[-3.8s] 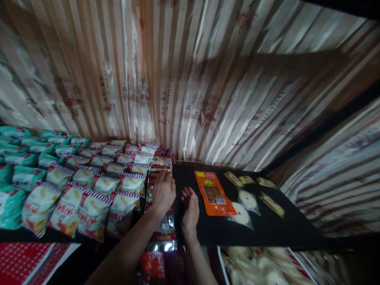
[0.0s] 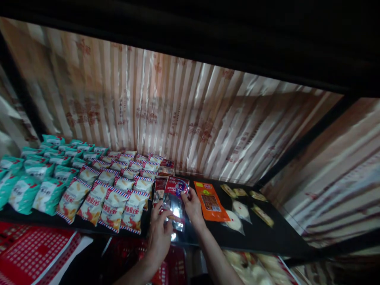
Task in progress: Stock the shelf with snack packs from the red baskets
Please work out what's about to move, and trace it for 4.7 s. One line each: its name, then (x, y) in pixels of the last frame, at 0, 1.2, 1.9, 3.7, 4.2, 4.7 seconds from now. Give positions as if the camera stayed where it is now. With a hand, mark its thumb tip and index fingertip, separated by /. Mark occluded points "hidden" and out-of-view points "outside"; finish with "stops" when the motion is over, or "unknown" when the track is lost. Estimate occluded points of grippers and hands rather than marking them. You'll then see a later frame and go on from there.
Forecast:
dark red foil snack pack: (174, 202) (167, 170) stops
dark red foil snack pack: hidden hidden hidden (131, 282) (125, 279) outside
left hand: (166, 222)/(172, 214) (166, 183)/(167, 179) (165, 188)/(166, 181) unknown
right hand: (182, 192)/(184, 187) (173, 167)/(172, 165) (170, 169)/(170, 166) outside/(141, 274) outside outside

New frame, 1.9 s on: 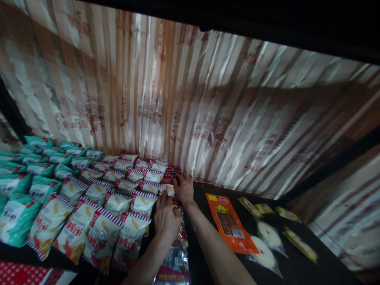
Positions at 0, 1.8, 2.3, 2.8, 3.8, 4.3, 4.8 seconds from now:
dark red foil snack pack: hidden outside outside outside outside (178, 237) (173, 202)
right hand: (176, 180)/(176, 176) outside outside outside outside (192, 235)/(191, 226) (183, 194)/(183, 190)

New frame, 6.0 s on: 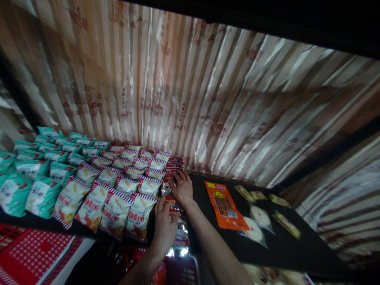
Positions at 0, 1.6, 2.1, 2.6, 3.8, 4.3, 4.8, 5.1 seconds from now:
dark red foil snack pack: hidden outside outside outside outside (178, 224) (173, 216) (172, 217)
left hand: (172, 216)/(173, 202) outside unknown

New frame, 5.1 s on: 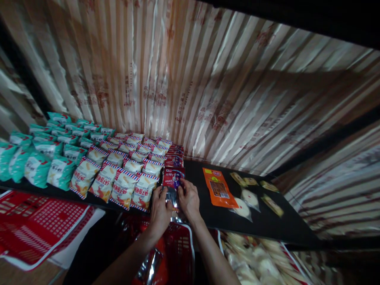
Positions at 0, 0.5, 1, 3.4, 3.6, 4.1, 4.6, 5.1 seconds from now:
dark red foil snack pack: (173, 192) (173, 191) (172, 192) (173, 201) stops
dark red foil snack pack: hidden hidden hidden (140, 251) (143, 248) (150, 252) (163, 241) (181, 218)
left hand: (166, 200)/(168, 188) (169, 201)/(169, 189) (170, 202)/(170, 189) (143, 268)/(138, 252) (141, 271)/(136, 250) (148, 273)/(145, 246) unknown
right hand: (182, 187)/(180, 179) (180, 186)/(180, 178) (182, 190)/(182, 182) (151, 263)/(152, 276) (153, 263)/(152, 273) (163, 275)/(153, 265) (170, 260)/(172, 240) (190, 224)/(191, 214)

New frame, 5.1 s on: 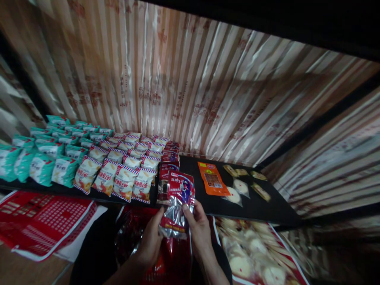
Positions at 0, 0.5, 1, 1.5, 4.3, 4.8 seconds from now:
dark red foil snack pack: (178, 203) (174, 167) (170, 163) (169, 163) (168, 168) (168, 168)
left hand: (162, 208)/(172, 208) (166, 191)/(165, 177) (171, 189)/(171, 177) (169, 185)/(169, 176) unknown
right hand: (185, 206)/(186, 199) (179, 168)/(187, 160) (175, 163)/(178, 155) (174, 162)/(175, 156) (140, 243)/(136, 242) (143, 256)/(139, 252)

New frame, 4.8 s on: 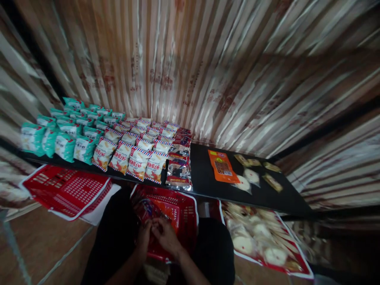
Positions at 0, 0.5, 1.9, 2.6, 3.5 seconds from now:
dark red foil snack pack: (147, 212) (162, 225) (186, 140) (185, 135) (183, 134)
right hand: (155, 227)/(152, 223) (170, 225)/(172, 225) (192, 136)/(191, 133) (189, 131)/(188, 131) (185, 131)/(184, 129)

